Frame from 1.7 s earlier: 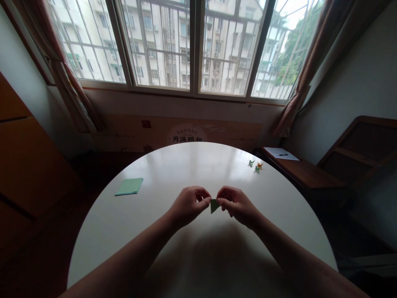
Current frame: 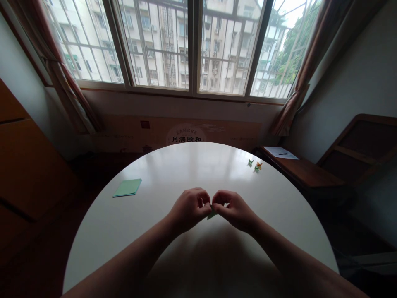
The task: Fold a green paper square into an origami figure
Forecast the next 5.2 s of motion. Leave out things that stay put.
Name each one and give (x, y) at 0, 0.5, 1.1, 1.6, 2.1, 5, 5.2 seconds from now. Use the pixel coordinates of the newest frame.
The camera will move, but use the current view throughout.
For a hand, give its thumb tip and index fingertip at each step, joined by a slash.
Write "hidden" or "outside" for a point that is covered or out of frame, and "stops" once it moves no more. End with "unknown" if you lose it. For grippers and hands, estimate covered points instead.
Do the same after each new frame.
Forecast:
folded green origami paper: (211, 214) (212, 214) (212, 210) (211, 209) (212, 211) (216, 190) (217, 188)
right hand: (214, 207)/(213, 209) (214, 207)/(213, 209) (215, 205)/(214, 208) (214, 204)/(215, 206) (219, 208)/(220, 211) (215, 192)/(217, 194) (217, 191)/(218, 193)

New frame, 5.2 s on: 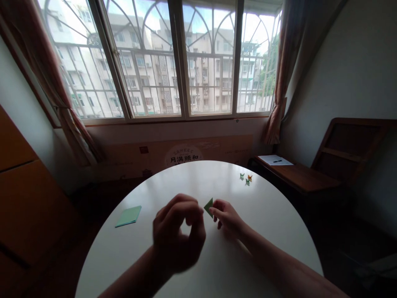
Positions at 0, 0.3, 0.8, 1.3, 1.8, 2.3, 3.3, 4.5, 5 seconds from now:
folded green origami paper: (209, 207) (209, 208) (205, 210) (206, 212) (205, 212) (203, 213) (205, 214) (207, 212) (208, 211)
left hand: (191, 236)/(193, 229) (207, 214)/(206, 216) (208, 213)/(204, 215) (206, 211)/(205, 214) (203, 212)/(201, 210) (200, 212)/(198, 209) (200, 213)/(205, 211) (209, 219)/(207, 213) (209, 218)/(207, 211)
right hand: (208, 210)/(211, 212) (207, 212)/(210, 214) (202, 218)/(208, 219) (205, 216)/(208, 219) (205, 216)/(209, 218) (204, 218)/(207, 219) (205, 218)/(207, 218) (208, 214)/(210, 215) (209, 215)/(210, 216)

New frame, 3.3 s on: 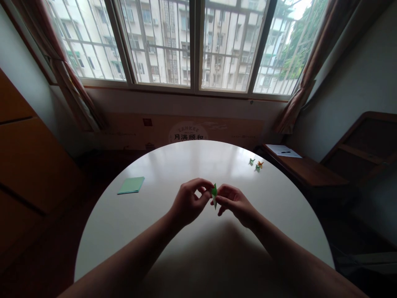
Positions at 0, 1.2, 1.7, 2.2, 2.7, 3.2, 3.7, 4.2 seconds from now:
folded green origami paper: (214, 195) (217, 192) (218, 192) (217, 191) (212, 190) (214, 187) stops
left hand: (208, 193)/(214, 191) (218, 201)/(216, 194) (219, 199)/(216, 192) (218, 198)/(215, 192) (212, 194)/(214, 185) (211, 190)/(208, 190) (209, 190)/(211, 191) (214, 193)/(216, 189)
right hand: (215, 199)/(216, 199) (218, 195)/(219, 197) (219, 196)/(219, 197) (219, 195)/(219, 196) (214, 197)/(215, 196) (218, 192)/(217, 185) (216, 193)/(215, 189) (216, 194)/(218, 191)

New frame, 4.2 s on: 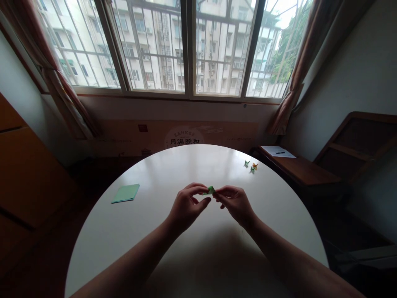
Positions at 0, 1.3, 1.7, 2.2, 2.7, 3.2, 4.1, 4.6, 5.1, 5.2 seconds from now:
folded green origami paper: (211, 190) (215, 191) (213, 191) (214, 193) (213, 196) (215, 200) (214, 196) (211, 189) stops
left hand: (209, 198)/(211, 194) (212, 200)/(217, 189) (218, 198)/(221, 192) (218, 198)/(220, 196) (218, 198)/(224, 198) (215, 195)/(221, 201) (216, 194)/(215, 195) (210, 189)/(209, 192) (211, 190)/(211, 194) (212, 192)/(211, 196)
right hand: (211, 198)/(213, 196) (220, 193)/(218, 185) (217, 199)/(215, 191) (218, 200)/(214, 192) (217, 205)/(213, 195) (217, 205)/(216, 201) (214, 199)/(214, 188) (212, 199)/(212, 192) (215, 194)/(212, 191) (211, 199)/(210, 193)

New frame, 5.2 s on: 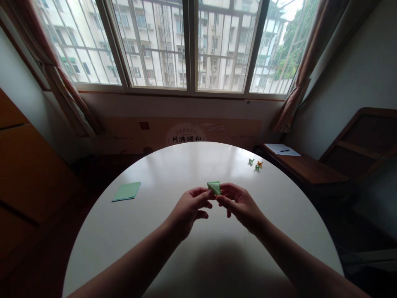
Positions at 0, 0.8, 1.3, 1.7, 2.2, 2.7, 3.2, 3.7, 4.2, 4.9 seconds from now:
folded green origami paper: (215, 188) (218, 190) (218, 190) (217, 189) (217, 193) (219, 195) (216, 199) stops
left hand: (216, 191)/(214, 196) (219, 193)/(218, 197) (223, 198)/(221, 199) (222, 194)/(220, 199) (218, 194)/(217, 191) stops

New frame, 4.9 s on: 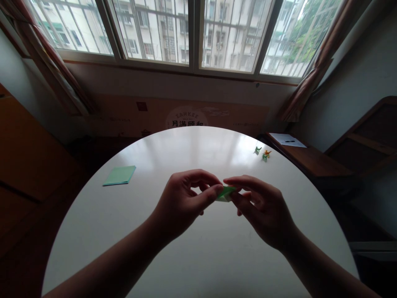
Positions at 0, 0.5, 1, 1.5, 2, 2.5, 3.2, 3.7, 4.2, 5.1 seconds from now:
folded green origami paper: (225, 194) (226, 205) (224, 205) (222, 208) (222, 210) (222, 210) (222, 212) (222, 210) (223, 208) (218, 206)
left hand: (225, 188)/(223, 189) (228, 195)/(227, 198) (227, 200)/(227, 201) (224, 203)/(222, 206) (224, 203)/(222, 208) (223, 203)/(221, 208) (224, 205)/(222, 208) (223, 204)/(222, 208) (224, 203)/(222, 205) (221, 201)/(221, 205)
right hand: (230, 196)/(224, 186) (229, 197)/(229, 198) (225, 203)/(224, 204) (224, 208)/(224, 205) (223, 208)/(222, 205) (223, 204)/(222, 205) (223, 206)/(222, 204) (223, 211)/(222, 205) (226, 197)/(224, 201) (220, 214)/(220, 211)

